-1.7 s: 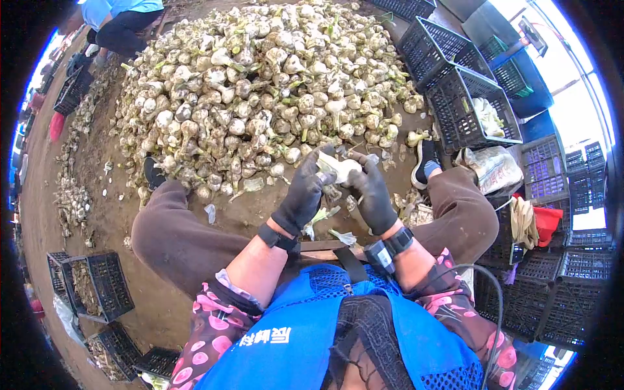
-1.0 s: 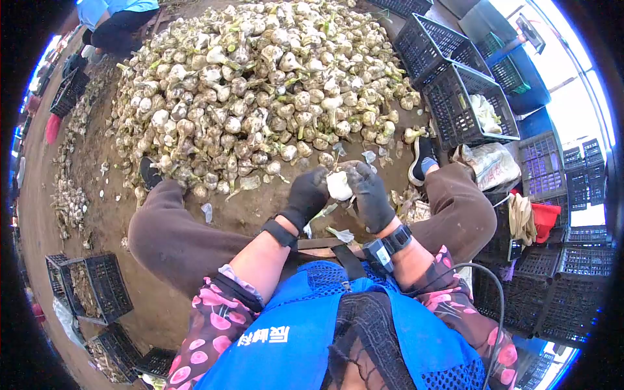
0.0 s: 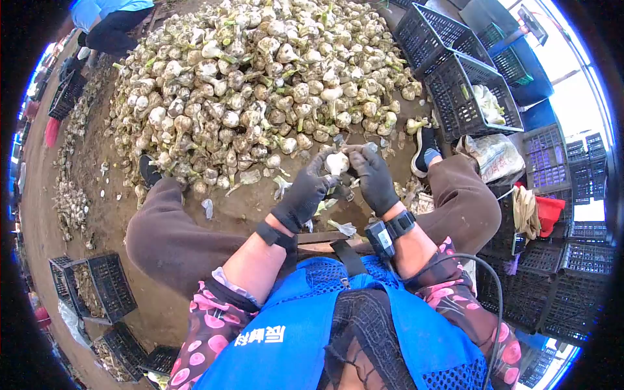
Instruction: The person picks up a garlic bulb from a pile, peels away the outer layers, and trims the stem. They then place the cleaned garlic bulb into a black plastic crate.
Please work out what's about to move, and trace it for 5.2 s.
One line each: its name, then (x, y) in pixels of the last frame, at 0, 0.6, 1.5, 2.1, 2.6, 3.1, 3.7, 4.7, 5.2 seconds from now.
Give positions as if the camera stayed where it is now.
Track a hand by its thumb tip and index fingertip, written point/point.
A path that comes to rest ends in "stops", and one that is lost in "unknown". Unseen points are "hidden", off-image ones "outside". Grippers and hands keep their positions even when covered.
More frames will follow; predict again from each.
garlic bulb with short stem: (337, 163) (335, 166) (346, 184) (352, 185) (461, 63) hidden hidden hidden hidden
garlic bulb with long stem: hidden hidden hidden hidden hidden hidden hidden (290, 113) (300, 169)
left hand: (341, 178)/(340, 152) (337, 182)/(334, 155) (352, 199)/(359, 171) (347, 197)/(351, 191) (345, 195)/(345, 187) (355, 174)/(353, 143) (338, 193)/(338, 183) (276, 139)/(280, 134) (283, 148)/(299, 150)
right hand: (348, 160)/(346, 153) (350, 166)/(357, 165) (360, 155)/(367, 150) (343, 193)/(344, 171) (473, 72)/(466, 68) (338, 200)/(331, 184) (390, 226)/(320, 253) (286, 117)/(296, 96) (297, 154)/(310, 152)

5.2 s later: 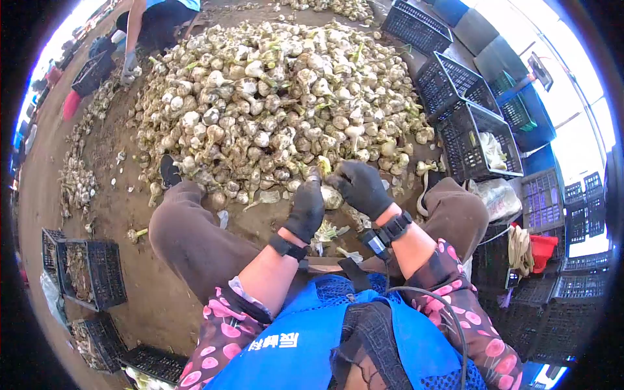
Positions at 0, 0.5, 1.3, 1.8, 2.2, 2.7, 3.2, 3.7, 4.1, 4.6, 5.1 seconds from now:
garlic bulb with long stem: (330, 193) (357, 174) (371, 178) (370, 179) (375, 185) (379, 185) (377, 175) (362, 178) stops
left hand: (316, 172)/(329, 177) (342, 169)/(363, 169) (360, 177)/(363, 165) (357, 184)/(365, 152) (363, 189)/(376, 160) (342, 180)/(351, 176) (360, 191)/(355, 172) (357, 199)/(348, 162) (352, 205)/(353, 168) (356, 204)/(355, 167) (336, 163)/(356, 170)
right hand: (331, 179)/(341, 179) (354, 192)/(368, 168) (369, 192)/(383, 166) (383, 182)/(375, 170) (388, 177)/(373, 171) (395, 180)/(376, 173) (387, 179)/(381, 167) (366, 188)/(376, 189) (365, 187)/(372, 187) (366, 187)/(374, 188) (365, 193)/(366, 168)

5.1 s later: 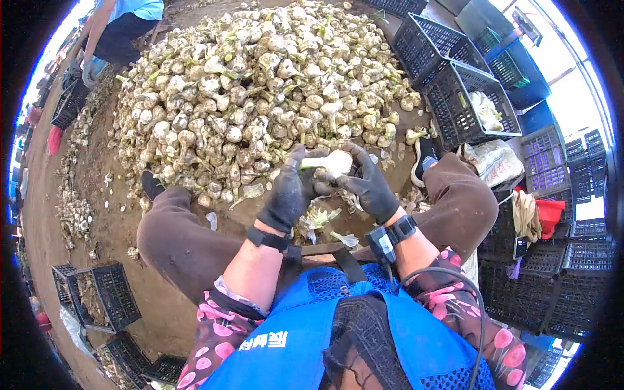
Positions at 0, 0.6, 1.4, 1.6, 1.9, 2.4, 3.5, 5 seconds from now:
garlic bulb with long stem: (336, 164) (341, 162) (338, 163) (343, 169) (345, 179) (347, 164) (328, 170) (340, 169)
left hand: (300, 150)/(327, 154) (327, 167)/(332, 154) (322, 169)/(314, 146) (335, 182)/(341, 154) (316, 174)/(327, 171) (325, 188)/(314, 164) (330, 187)/(315, 158) (336, 183)/(332, 159)
right hand: (338, 179)/(338, 149) (340, 178)/(351, 147) (342, 169)/(345, 155) (357, 159)/(346, 156) (360, 161)/(340, 169) (360, 163)/(351, 156) (341, 172)/(347, 164) (353, 164)/(360, 162)

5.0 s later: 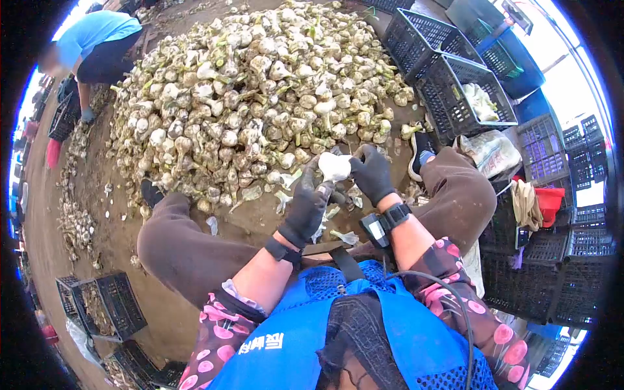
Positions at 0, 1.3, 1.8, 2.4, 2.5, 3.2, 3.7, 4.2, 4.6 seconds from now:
garlic bulb with long stem: (334, 167) (335, 182) (329, 180) (324, 179) (327, 177) (329, 177) (340, 191) (341, 188) (329, 185)
left hand: (331, 181)/(326, 157) (335, 203)/(345, 197) (332, 202)/(341, 196) (324, 191)/(334, 189) (323, 191)/(334, 190) (326, 192)/(337, 186) (336, 203)/(345, 194) (330, 195)/(335, 175) (323, 189)/(325, 173)
right hand: (348, 161)/(355, 159) (354, 157)/(355, 156) (351, 161)/(353, 160) (346, 172)/(350, 166) (354, 166)/(357, 161) (349, 171)/(356, 165) (359, 154)/(362, 145) (352, 175)/(354, 175) (349, 207)/(346, 206)

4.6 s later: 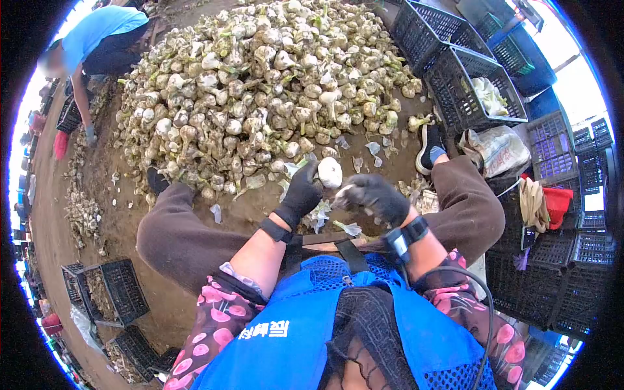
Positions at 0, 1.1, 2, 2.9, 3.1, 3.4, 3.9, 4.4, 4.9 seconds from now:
garlic bulb with green stem: hidden hidden (318, 140) (300, 167) (305, 155) (309, 151) (321, 156) (327, 153) (330, 164)
left hand: (323, 177)/(326, 162) (332, 192)/(333, 181) (294, 144)/(295, 136) (279, 161)/(279, 157) (293, 169)/(288, 162) (283, 148)/(286, 141) (309, 158)/(316, 152) (310, 163)/(315, 138) (324, 179)/(334, 148)
right hand: (347, 196)/(344, 195) (460, 95)/(456, 92) (327, 143)/(338, 136) (299, 177)/(304, 166) (305, 148)/(314, 150) (311, 151)/(321, 139) (319, 175)/(331, 142) (338, 157)/(338, 143) (327, 170)/(327, 152)

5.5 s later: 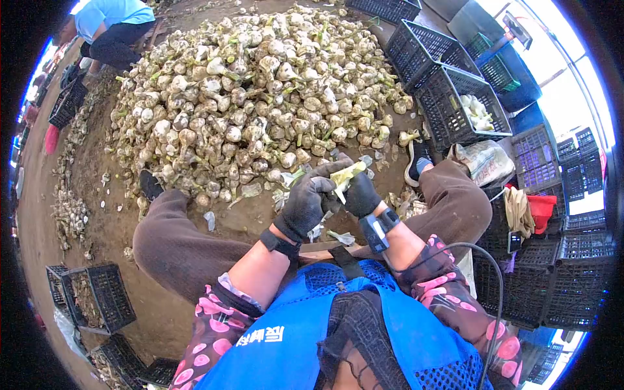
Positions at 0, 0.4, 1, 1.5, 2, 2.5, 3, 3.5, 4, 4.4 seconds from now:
garlic bulb with green stem: (342, 179) (341, 182) (364, 195) (330, 171) (328, 171) (333, 187) (399, 156) hidden hidden hidden
unpeeled garlic bulb: hidden hidden hidden hidden hidden hidden hidden hidden (287, 181) (326, 164)
left hand: (330, 187)/(346, 168) (316, 179)/(334, 153) (253, 151)/(259, 126) (337, 194)/(345, 190) (330, 187)/(338, 183) (331, 199)/(331, 183) (332, 208)/(331, 204) (227, 149)/(227, 143) (249, 155)/(246, 150) (315, 163)/(319, 164)
right hand: (330, 192)/(330, 172) (330, 189)/(319, 166) (373, 191)/(348, 177) (337, 178)/(331, 168) (348, 171)/(343, 166) (378, 167)/(373, 150) (396, 151)/(396, 138) (321, 154)/(320, 148) (288, 194)/(293, 175) (322, 180)/(332, 149)

